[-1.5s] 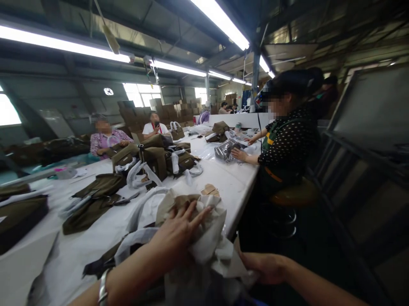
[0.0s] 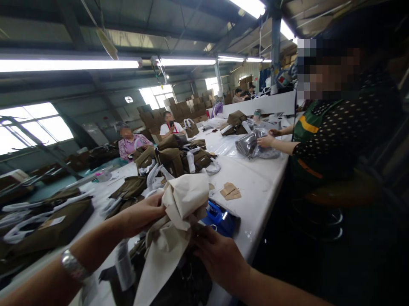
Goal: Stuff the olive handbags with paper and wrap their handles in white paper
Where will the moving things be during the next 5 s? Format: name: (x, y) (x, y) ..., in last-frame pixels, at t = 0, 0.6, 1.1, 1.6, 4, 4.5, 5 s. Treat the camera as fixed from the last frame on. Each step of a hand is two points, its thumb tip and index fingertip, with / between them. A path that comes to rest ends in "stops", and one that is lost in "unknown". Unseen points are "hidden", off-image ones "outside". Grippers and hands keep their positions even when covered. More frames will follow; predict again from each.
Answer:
olive handbag with white-wrapped handles: (169, 279) (164, 286) (162, 295) (176, 301) (173, 273) (173, 267) (175, 299)
cream stuffing paper sheet: (176, 223) (173, 234) (169, 257) hidden hidden hidden hidden
left hand: (180, 211)/(186, 194) (169, 228)/(180, 204) (160, 260)/(174, 252) unknown
right hand: (198, 254)/(187, 238) (181, 300)/(180, 283) (192, 292)/(186, 298) (207, 288)/(196, 288) (196, 242)/(189, 262) (192, 235)/(188, 249) (192, 237)/(193, 247)

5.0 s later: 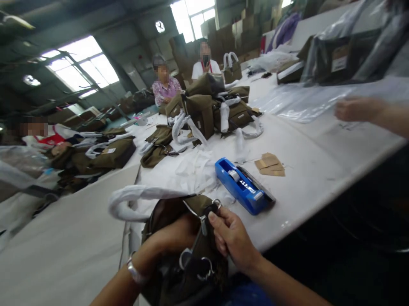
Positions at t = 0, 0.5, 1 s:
olive handbag with white-wrapped handles: (185, 251) (168, 271) (142, 276)
left hand: (207, 236)/(211, 231) (139, 284)/(145, 264) outside/(105, 288)
right hand: (210, 214)/(210, 220) (165, 266)/(156, 278) (163, 278)/(154, 284)

